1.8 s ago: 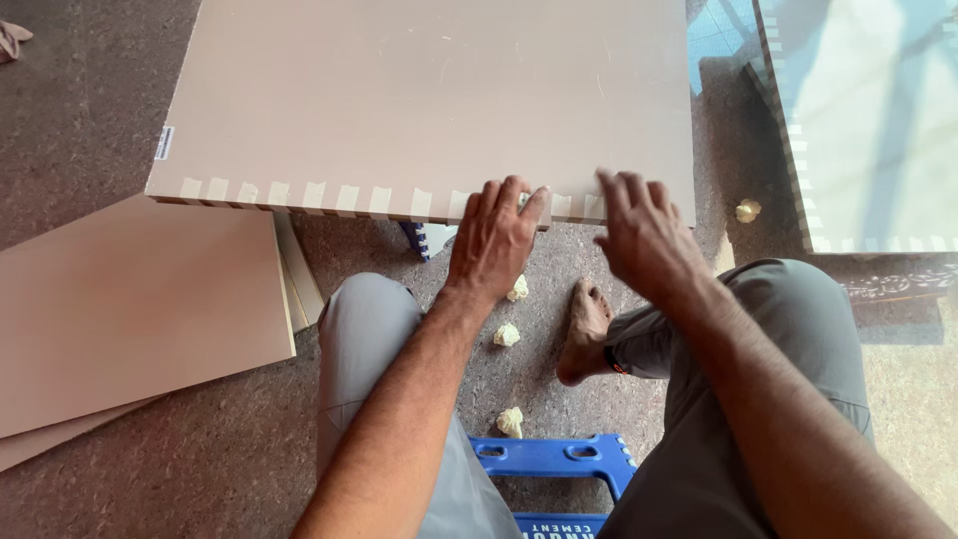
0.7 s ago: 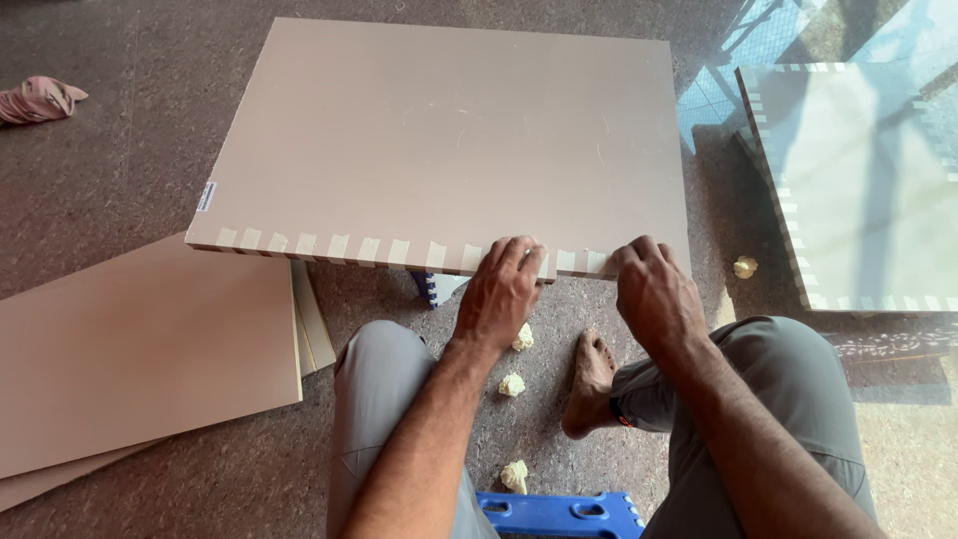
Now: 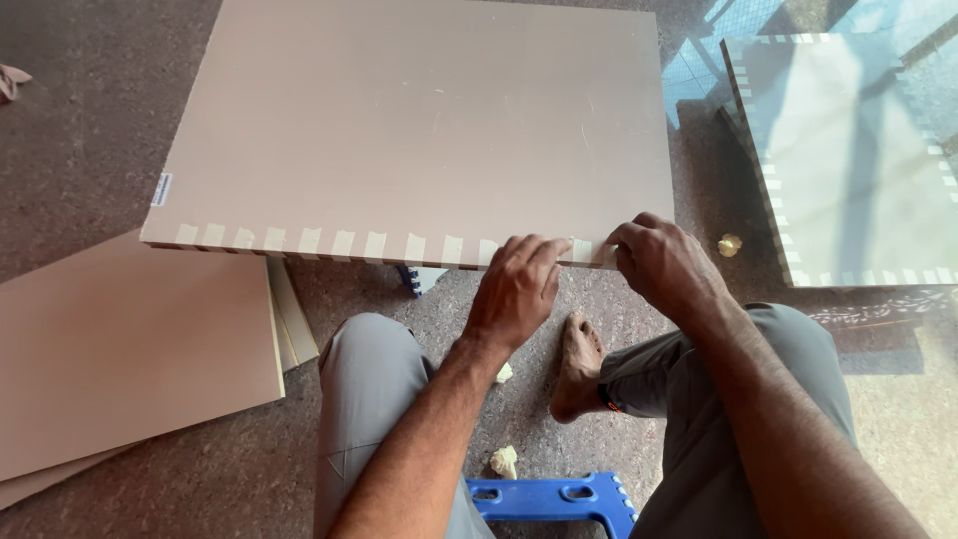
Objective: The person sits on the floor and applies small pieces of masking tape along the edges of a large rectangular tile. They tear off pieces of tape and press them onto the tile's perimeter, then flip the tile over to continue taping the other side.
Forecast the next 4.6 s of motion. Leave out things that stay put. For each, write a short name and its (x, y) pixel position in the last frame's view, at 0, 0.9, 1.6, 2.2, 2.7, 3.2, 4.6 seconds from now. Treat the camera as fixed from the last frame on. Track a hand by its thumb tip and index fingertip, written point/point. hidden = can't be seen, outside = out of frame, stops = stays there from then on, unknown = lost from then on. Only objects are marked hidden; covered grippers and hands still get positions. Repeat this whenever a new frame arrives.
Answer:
wad of masking tape pieces: hidden (616, 271) (588, 289) (568, 307) hidden hidden hidden
left hand: (555, 267)/(563, 243) (606, 253)/(623, 266) (608, 282)/(606, 286) (564, 296)/(573, 299) (579, 291)/(601, 295) (575, 282)/(601, 281) (565, 305)/(581, 287)
right hand: (618, 243)/(613, 247) (635, 265)/(633, 239) (627, 287)/(631, 268) (595, 252)/(605, 215) (608, 234)/(610, 210) (608, 258)/(603, 230) (585, 270)/(591, 220)

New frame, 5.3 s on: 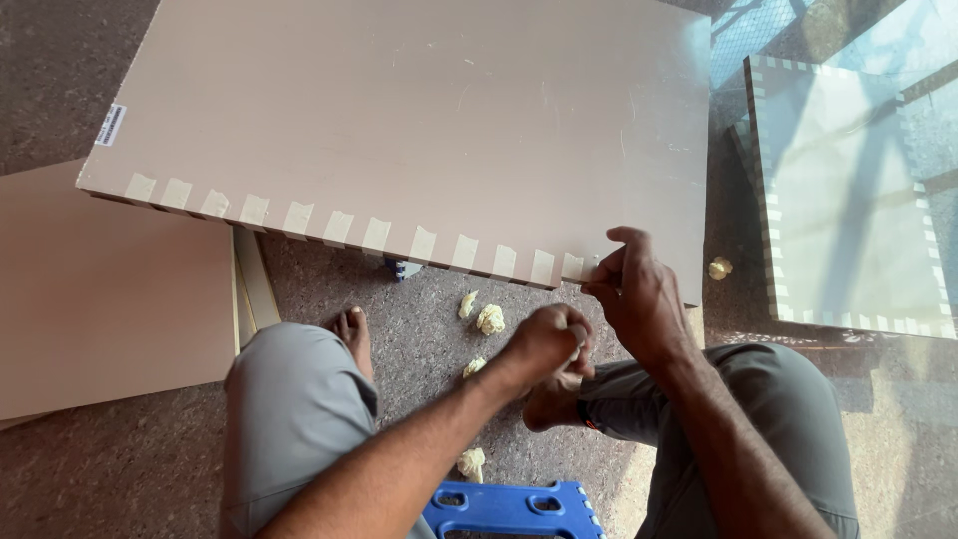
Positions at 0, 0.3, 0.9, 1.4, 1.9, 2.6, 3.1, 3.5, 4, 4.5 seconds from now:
wad of masking tape pieces: (578, 335) (578, 333) (590, 324) (590, 337) (576, 352) (570, 347) (584, 325) (572, 303) (570, 335) (568, 329)
left hand: (583, 335)/(592, 337) (592, 328)/(603, 309) (598, 315)/(610, 306) (608, 317)/(605, 313) (561, 329)/(573, 333) (569, 323)/(567, 314) (573, 294)/(591, 296) (582, 288)/(590, 307) (570, 339)/(573, 327) (562, 316)/(574, 341)
right hand: (597, 278)/(616, 233) (604, 271)/(620, 216) (623, 336)/(625, 317) (608, 319)/(614, 298) (610, 260)/(611, 233) (586, 274)/(611, 229) (591, 266)/(603, 225) (591, 303)/(602, 290) (570, 277)/(587, 222) (575, 280)/(592, 228)

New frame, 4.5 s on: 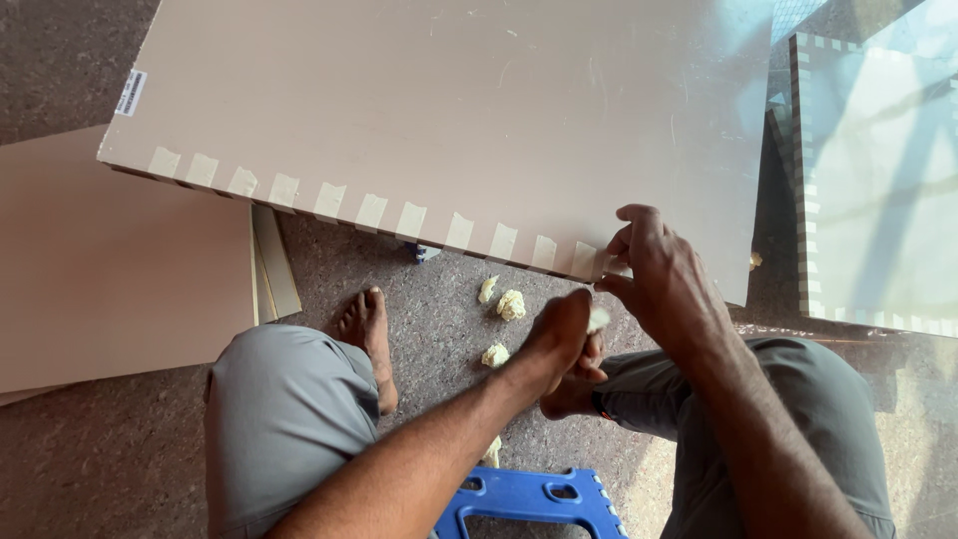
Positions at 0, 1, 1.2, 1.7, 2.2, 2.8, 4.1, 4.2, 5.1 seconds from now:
wad of masking tape pieces: (596, 320) (596, 323) (587, 321) (606, 306) (602, 313) (598, 321) (586, 303) (583, 299) hidden
left hand: (590, 307)/(602, 333) (590, 309)/(606, 295) (589, 316)/(596, 299) (611, 304)/(617, 301) (581, 334)/(594, 316) (598, 326)/(601, 317) (590, 291)/(601, 294) (584, 289)/(583, 284) (559, 297)/(570, 296)
right hand: (607, 271)/(628, 217) (615, 246)/(627, 201) (621, 260)/(631, 232) (619, 315)/(627, 294) (616, 282)/(640, 231) (631, 284)/(674, 245) (629, 304)/(638, 290) (618, 311)/(625, 290) (574, 269)/(587, 192)

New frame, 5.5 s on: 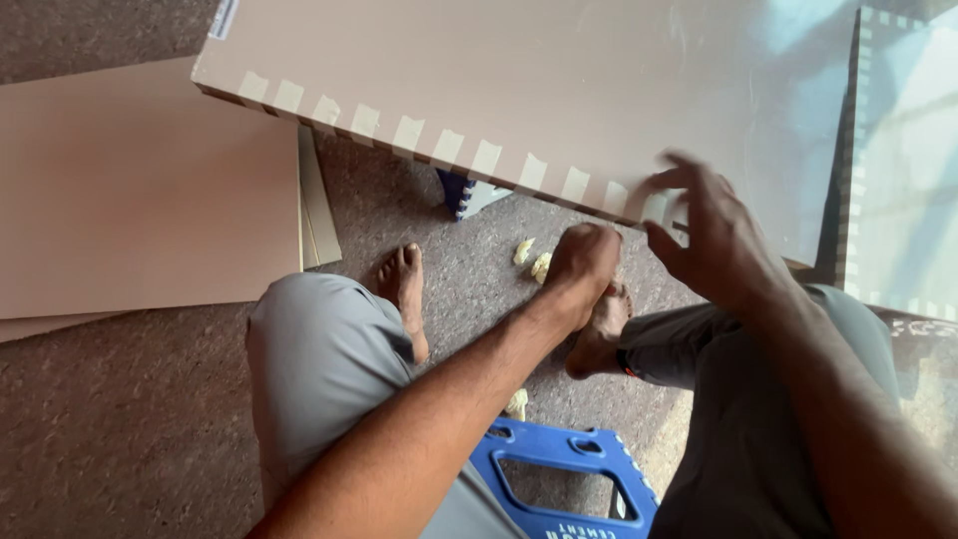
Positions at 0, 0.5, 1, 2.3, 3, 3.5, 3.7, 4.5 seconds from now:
large beige rectangular tile: (539, 30) (539, 30) (539, 30) (539, 30) (539, 30) (539, 30) (556, 12) outside
wad of masking tape pieces: hidden (618, 259) (588, 235) (592, 254) (575, 246) hidden hidden hidden
left hand: (608, 246)/(607, 257) (631, 214)/(639, 237) (598, 239)/(612, 224) (580, 263)/(599, 245) (590, 225)/(593, 238) (562, 229)/(562, 235) (552, 222)/(552, 216) (600, 226)/(585, 244)
right hand: (648, 226)/(665, 159) (656, 217)/(650, 196) (657, 244)/(684, 191) (602, 197)/(614, 154) (619, 193)/(617, 182) (612, 248)/(620, 208) (604, 242)/(622, 187) (599, 196)/(658, 109)

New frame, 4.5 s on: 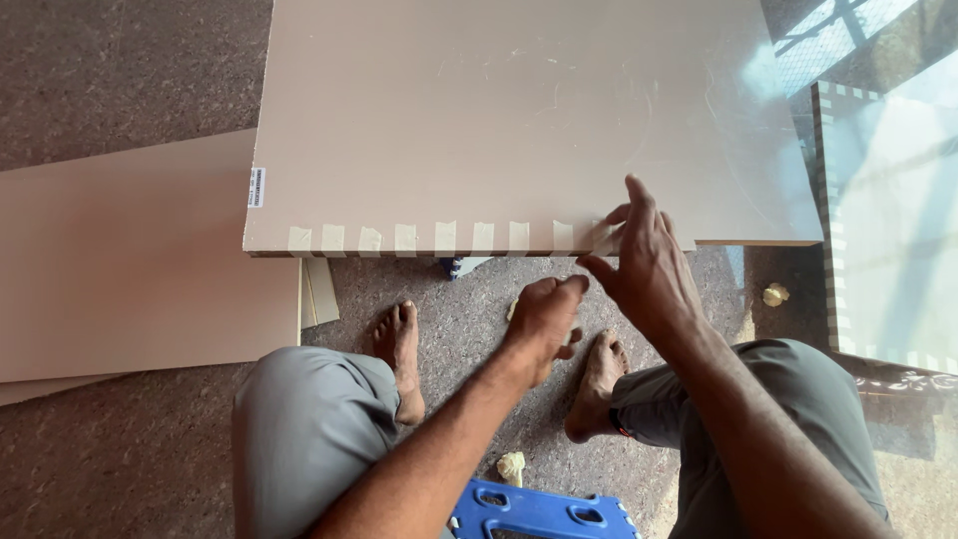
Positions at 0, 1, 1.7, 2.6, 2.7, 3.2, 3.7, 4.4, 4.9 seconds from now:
wad of masking tape pieces: hidden (596, 305) (615, 327) (554, 293) (596, 349) (592, 301) (590, 292) (508, 283) (571, 320)
left hand: (585, 288)/(572, 305) (588, 242)/(611, 263) (598, 263)/(618, 288) (580, 291)/(572, 292) (587, 321)/(587, 320) (586, 274)/(572, 282) (577, 261)/(599, 270) (525, 287)/(529, 280) (562, 293)/(565, 290)
right hand: (583, 259)/(631, 181) (609, 252)/(650, 191) (635, 212)/(640, 188) (573, 264)/(597, 198) (571, 260)/(602, 190) (586, 237)/(604, 189) (599, 236)/(611, 213) (543, 263)/(556, 202) (542, 249)/(563, 182)

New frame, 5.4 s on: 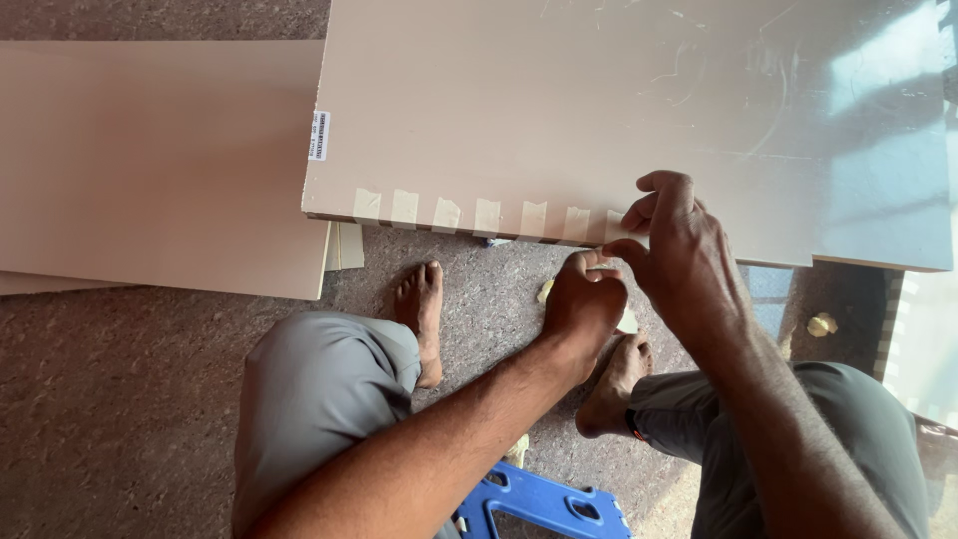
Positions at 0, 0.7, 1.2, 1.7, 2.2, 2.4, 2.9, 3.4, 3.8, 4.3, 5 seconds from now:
wad of masking tape pieces: (626, 320) (639, 318) (639, 293) (624, 294) (617, 314) (592, 310) (572, 290) (547, 287) (565, 295) (571, 298) (580, 297)
left hand: (614, 303)/(600, 258) (628, 306)/(619, 252) (623, 279)/(630, 263) (619, 265)/(642, 269) (609, 298)/(622, 295) (594, 299)/(605, 287) (568, 279)/(577, 266) (524, 267)/(533, 254) (537, 270)/(555, 263) (550, 277)/(564, 272) (559, 277)/(569, 272)
right hand: (614, 246)/(654, 188) (625, 242)/(666, 185) (641, 228)/(667, 179) (644, 236)/(679, 195) (641, 306)/(643, 273) (607, 301)/(605, 273) (600, 280)/(597, 266) (601, 257)/(589, 258) (603, 251)/(592, 254) (603, 260)/(589, 260) (594, 258)/(584, 264)

